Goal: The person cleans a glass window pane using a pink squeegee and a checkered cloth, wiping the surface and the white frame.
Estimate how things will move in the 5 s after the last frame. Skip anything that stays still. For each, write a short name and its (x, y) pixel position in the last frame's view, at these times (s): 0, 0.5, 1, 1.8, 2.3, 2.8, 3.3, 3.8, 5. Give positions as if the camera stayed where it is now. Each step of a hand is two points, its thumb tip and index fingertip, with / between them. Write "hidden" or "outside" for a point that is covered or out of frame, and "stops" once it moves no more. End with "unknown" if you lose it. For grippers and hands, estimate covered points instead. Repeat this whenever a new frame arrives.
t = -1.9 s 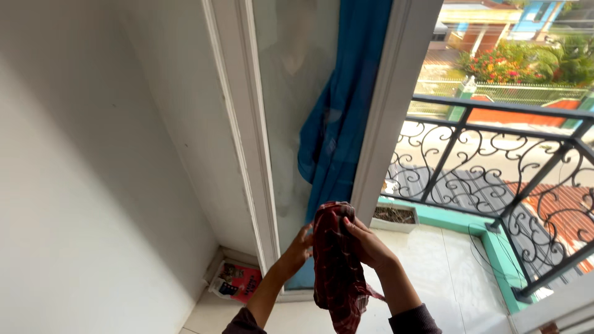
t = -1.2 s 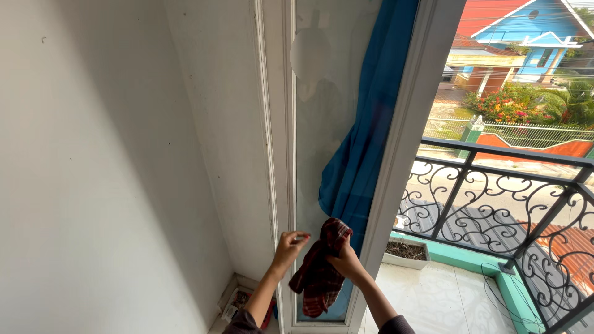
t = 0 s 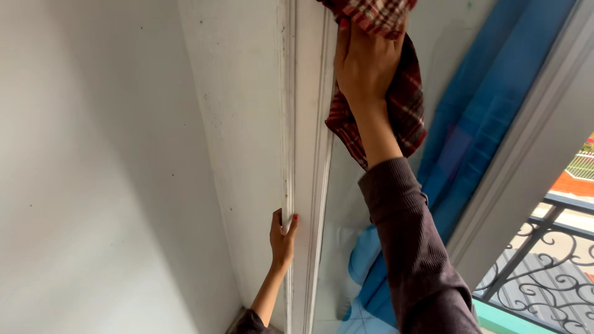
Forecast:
red checkered cloth: (394, 79) (384, 69) (454, 56) (493, 68) (490, 176) (524, 105) (476, 177) (501, 104) (413, 188)
left hand: (297, 214)/(290, 211) (302, 203)/(299, 210) (298, 201)/(295, 207) (346, 191)/(342, 172) (347, 191)/(345, 172) (347, 193)/(345, 173) (347, 192)/(346, 173) (349, 194)/(347, 174) (346, 197)/(344, 178)
right hand: (344, 29)/(355, 9) (336, 84)/(344, 77) outside outside (500, 117)/(525, 105) (538, 28)/(563, 11) (475, 131)/(496, 106) (516, 27)/(530, 8) unknown

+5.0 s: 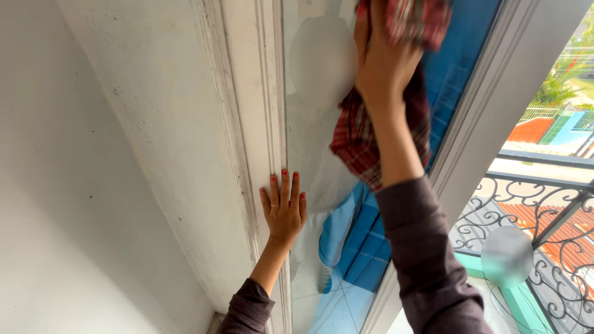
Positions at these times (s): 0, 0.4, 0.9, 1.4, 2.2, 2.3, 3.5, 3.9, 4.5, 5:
red checkered cloth: (366, 174) (348, 200) (343, 160) (338, 110) (301, 72) (289, 52) (267, 96) (280, 177) (260, 91) (269, 137)
left hand: (302, 193)/(296, 174) (301, 194)/(295, 176) (300, 199)/(294, 180) (296, 197)/(293, 179) (286, 198)/(231, 177) (283, 197)/(227, 176) (241, 194)/(240, 179) (241, 195)/(242, 180) (239, 195)/(239, 182) (235, 196)/(237, 182)

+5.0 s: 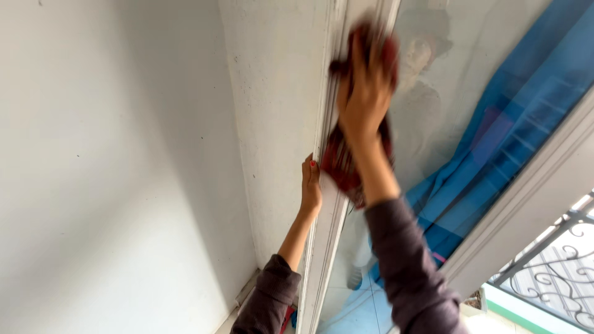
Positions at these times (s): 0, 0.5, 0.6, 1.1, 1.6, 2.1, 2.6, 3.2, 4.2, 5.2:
red checkered cloth: (360, 116) (370, 60) (368, 83) (414, 119) (520, 112) (400, 130) (455, 172) (461, 212) (523, 150) outside
left hand: (313, 162)/(316, 152) (314, 157)/(317, 149) (316, 156)/(319, 149) (326, 158)/(325, 145) (356, 164)/(321, 144) (361, 170)/(320, 146) (359, 172)/(319, 148) (361, 177)/(319, 152) (376, 189)/(350, 170) (527, 221)/(525, 186)
right hand: (351, 77)/(360, 45) (363, 1)/outside (358, 44)/(364, 13) (403, 80)/(424, 53) (563, 37)/(593, 9) (390, 100)/(398, 73) (467, 133)/(495, 114) (476, 180)/(502, 166) (532, 110)/(578, 81) outside

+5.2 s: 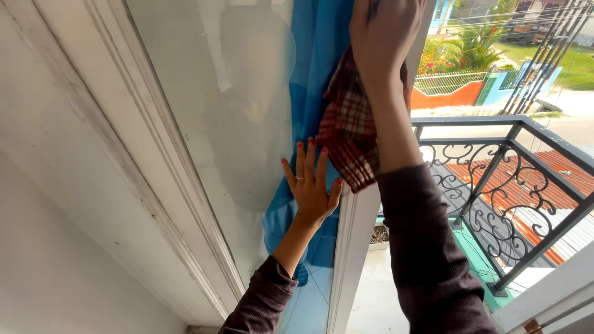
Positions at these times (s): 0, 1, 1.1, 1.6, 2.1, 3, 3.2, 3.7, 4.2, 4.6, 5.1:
red checkered cloth: (364, 102) (384, 134) (386, 138) (388, 196) (372, 125) (334, 120) (325, 119) (321, 234) (265, 158) (268, 216) (177, 149)
left hand: (340, 179)/(326, 150) (358, 176)/(340, 155) (359, 177)/(343, 156) (343, 184)/(338, 163) (327, 195)/(324, 183) (301, 216)/(284, 192) (294, 222)/(276, 198) (282, 236)/(265, 218) (191, 243)/(174, 233) (156, 244)/(142, 232) (165, 247)/(162, 232)

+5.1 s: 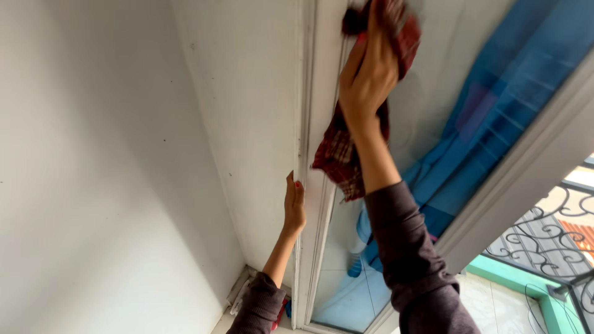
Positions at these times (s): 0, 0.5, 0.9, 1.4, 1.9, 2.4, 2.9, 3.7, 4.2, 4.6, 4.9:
red checkered cloth: (364, 102) (334, 218) (337, 149) (331, 173) (333, 204) (331, 149) (339, 189) (340, 202) (337, 238) (348, 178) (350, 237)
left hand: (297, 183)/(293, 170) (297, 178)/(294, 167) (292, 175)/(291, 165) (289, 177)/(289, 164) (293, 179)/(291, 164) (287, 181)/(292, 166) (294, 185)/(300, 170) (285, 191)/(293, 171) (288, 193)/(291, 173) (291, 192)/(292, 173) (295, 193)/(291, 176)
right hand: (363, 40)/(371, 15) (319, 199)/(329, 181) (327, 109)/(340, 85) (312, 145)/(322, 124) (314, 186)/(322, 166) (310, 106)/(312, 81) (333, 163)/(331, 144) (328, 172)/(338, 152) (321, 213)/(332, 195) (329, 131)/(345, 103) (331, 224)/(334, 203)

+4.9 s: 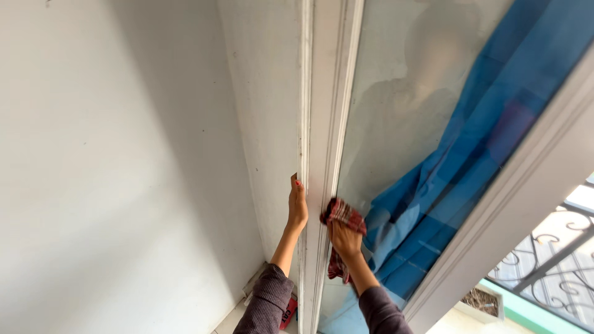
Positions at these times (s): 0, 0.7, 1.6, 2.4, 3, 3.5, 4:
red checkered cloth: (343, 234) (461, 201) (448, 208) (426, 245) (406, 291) (428, 260) (376, 168)
left hand: (297, 182)/(300, 170) (329, 186)/(307, 174) (338, 193)/(298, 173) (407, 222)/(395, 195) (456, 212)/(467, 193) (458, 227)/(470, 194) (317, 184)/(310, 163)
right hand: (328, 219)/(333, 201) (473, 162)/(503, 139) (456, 162)/(494, 141) (421, 215)/(447, 201) (398, 269)/(417, 262) (413, 229)/(442, 219) (365, 140)/(376, 119)

